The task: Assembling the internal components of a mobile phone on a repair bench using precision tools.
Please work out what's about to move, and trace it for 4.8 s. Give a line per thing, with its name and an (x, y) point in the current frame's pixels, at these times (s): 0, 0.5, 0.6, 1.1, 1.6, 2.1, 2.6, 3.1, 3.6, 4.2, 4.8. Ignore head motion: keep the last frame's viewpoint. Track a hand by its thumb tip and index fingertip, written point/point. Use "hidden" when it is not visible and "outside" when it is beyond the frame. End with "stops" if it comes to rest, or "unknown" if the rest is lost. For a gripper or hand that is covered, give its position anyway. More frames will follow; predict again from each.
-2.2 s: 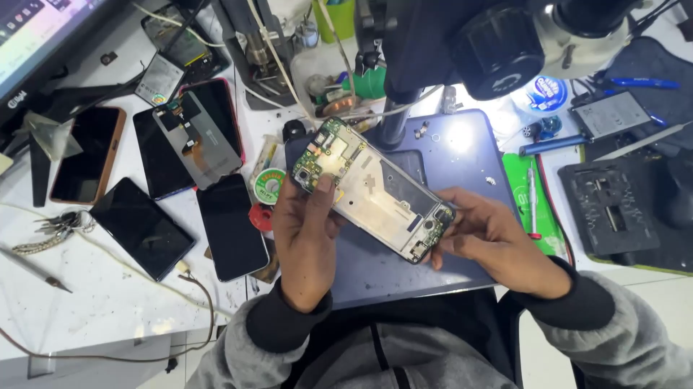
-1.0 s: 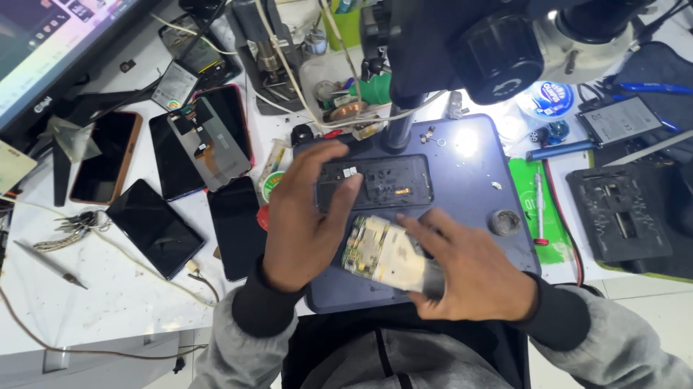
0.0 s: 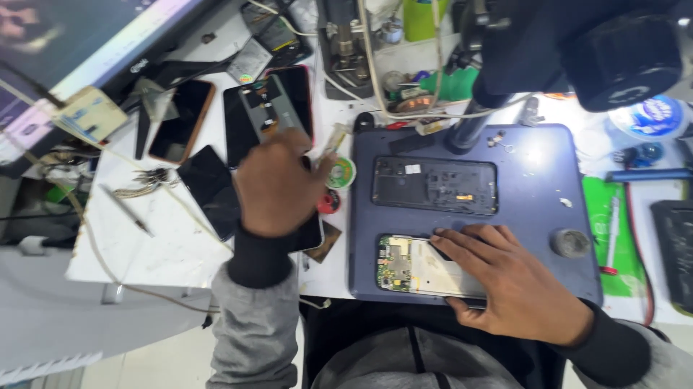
black smartphone with working screen: (211, 189) (211, 189) (211, 189) (211, 189) (211, 189) (211, 189) (211, 189) (207, 201) (199, 199) (174, 181) (175, 185)
left hand: (331, 157)/(307, 153) (232, 146)/(221, 153) (240, 143)/(214, 143) (241, 166)/(183, 165) (232, 157)/(185, 160) (220, 157)/(191, 159) (230, 156)/(193, 156) (184, 168)/(173, 156) (241, 194)/(195, 193) (221, 202)/(186, 164) (202, 187)/(192, 163)

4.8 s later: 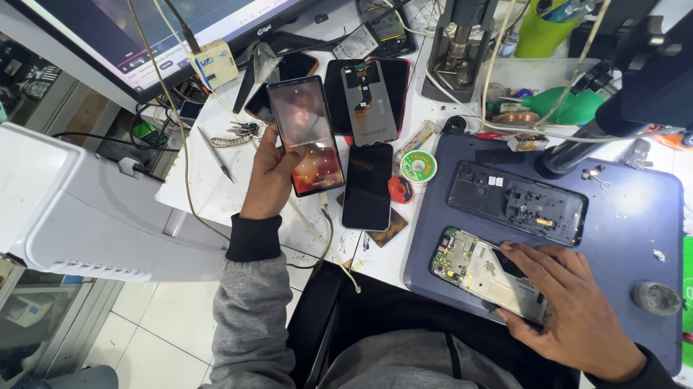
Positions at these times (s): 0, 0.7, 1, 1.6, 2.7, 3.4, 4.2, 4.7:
black smartphone with working screen: (305, 136) (302, 135) (321, 137) (351, 148) (349, 161) (348, 163) (349, 162) (361, 150)
left hand: (301, 148)/(298, 125) (293, 149)/(293, 121) (319, 160)/(314, 126) (353, 156)/(346, 140) (338, 149)/(344, 142) (332, 139)/(343, 141) (330, 138)/(353, 144) (320, 154)/(342, 131)
right hand: (498, 314)/(507, 245) (498, 312)/(507, 245) (498, 311)/(508, 246) (495, 307)/(508, 245) (492, 306)/(502, 245) (491, 306)/(503, 245) (493, 307)/(505, 244) (386, 216)/(388, 148)

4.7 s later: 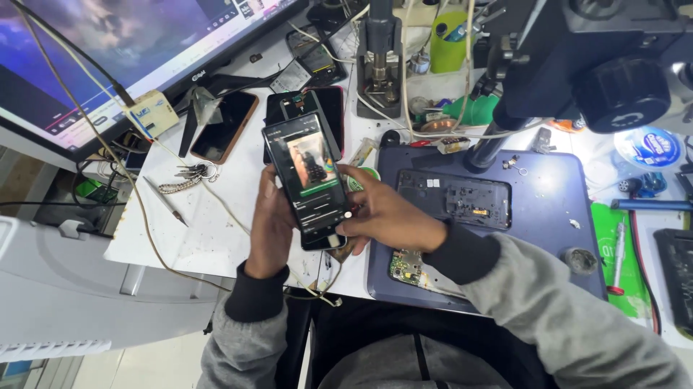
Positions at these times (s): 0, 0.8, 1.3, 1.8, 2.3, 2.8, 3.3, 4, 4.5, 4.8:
black smartphone with working screen: (307, 175) (326, 173) (331, 176) stops
left hand: (267, 185)/(287, 161) (323, 223)/(302, 149) (333, 215)/(307, 151) (330, 218)/(307, 155) (327, 220)/(308, 153) (326, 220)/(306, 153) stops
right hand: (339, 233)/(332, 170) (351, 217)/(325, 172) (342, 206)/(329, 188) (345, 219)/(330, 190) (348, 223)/(330, 191) (355, 209)/(326, 186) (356, 215)/(326, 185) (352, 223)/(329, 192) (356, 193)/(335, 186) (356, 236)/(328, 191)

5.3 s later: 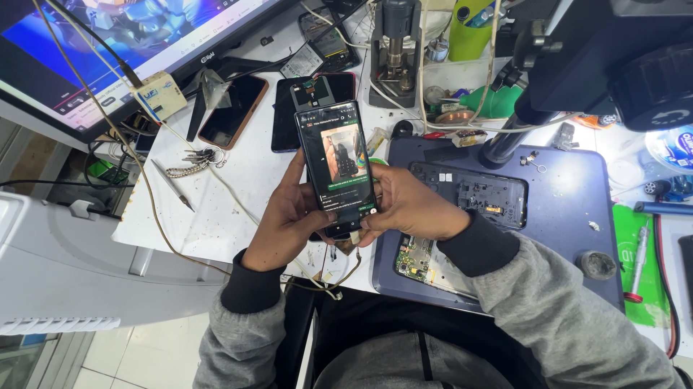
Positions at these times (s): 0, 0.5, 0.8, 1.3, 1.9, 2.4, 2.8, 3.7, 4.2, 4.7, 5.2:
opened phone frame with circuit board: (437, 266) (437, 266) (437, 266) (437, 266) (437, 266) (437, 266) (437, 266) (437, 266) (437, 266) (451, 279) (453, 273)
black smartphone with working screen: (337, 168) (337, 168) (338, 169) (337, 168) (338, 169) (334, 171) (270, 178) (260, 191) (268, 189) stops
left hand: (332, 216)/(314, 145) (334, 215)/(315, 143) (336, 220)/(317, 143) (333, 229)/(313, 144) (335, 226)/(315, 143) (326, 196)/(313, 140) (245, 171)/(254, 155) (247, 171)/(234, 174) (417, 198)/(409, 169) (456, 299)/(460, 233) (469, 281)/(459, 238)
right hand: (360, 229)/(334, 180) (357, 227)/(333, 185) (353, 219)/(334, 181) (364, 218)/(333, 180) (355, 219)/(335, 182) (356, 206)/(339, 173) (445, 148)/(439, 124) (608, 288)/(629, 255) (536, 237)/(551, 200) (501, 252)/(504, 226) (497, 295)/(492, 255)

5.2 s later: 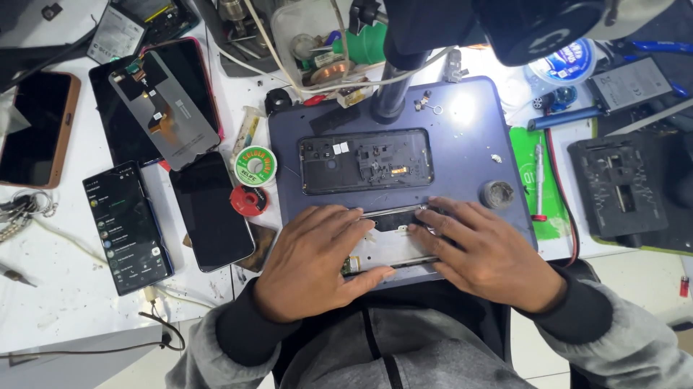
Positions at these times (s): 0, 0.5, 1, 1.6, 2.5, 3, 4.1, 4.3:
opened phone frame with circuit board: (384, 239) (392, 210) (388, 216) (404, 218) (417, 234) (396, 201) (389, 218) (392, 219)
left hand: (391, 271)/(369, 227) (352, 214)/(346, 189) (360, 213)/(358, 193) (386, 225)/(379, 193) (408, 243)/(400, 215) (381, 198)/(386, 135) (398, 185)/(400, 164) (398, 184)/(402, 167)
right hand: (425, 267)/(410, 229) (444, 221)/(435, 203) (433, 204)/(426, 192) (439, 199)/(457, 207) (396, 201)/(417, 205) (413, 175)/(408, 167) (431, 170)/(419, 143) (433, 172)/(425, 146)

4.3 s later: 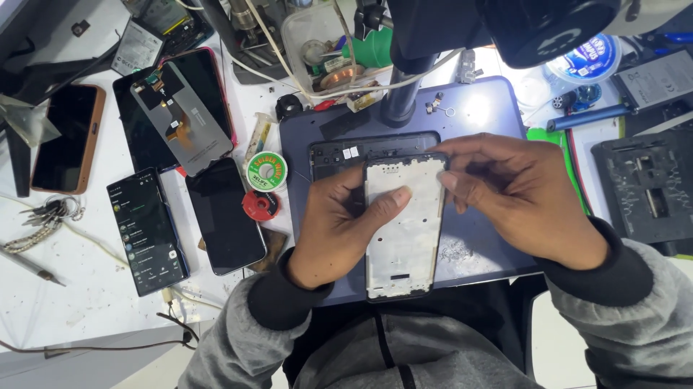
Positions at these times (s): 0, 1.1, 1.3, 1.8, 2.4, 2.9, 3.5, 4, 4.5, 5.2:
opened phone frame with circuit board: (403, 226) (409, 278) (405, 283) (404, 276) (364, 271) (389, 266) (379, 252) (382, 249) (379, 248) (377, 245)
long metal tweezers: (687, 125) (687, 125) (687, 125) (687, 125) (687, 125) (687, 125) outside (552, 216) (542, 224) (534, 227)
left hand: (404, 194)/(410, 176) (437, 234)/(428, 245) (435, 238)/(426, 247) (434, 232)/(422, 243) (400, 247)/(379, 230) (430, 246)/(410, 201) (427, 284)/(429, 229) (453, 295)/(446, 251) (446, 286)/(445, 249) (443, 274)/(441, 245)
right hand: (442, 181)/(433, 155) (425, 210)/(425, 195) (429, 209)/(419, 198) (431, 206)/(421, 196) (686, 91)/(689, 104) outside (673, 193)/(668, 130) (481, 221)/(459, 211) (466, 229)/(454, 219) (463, 229)/(455, 222)

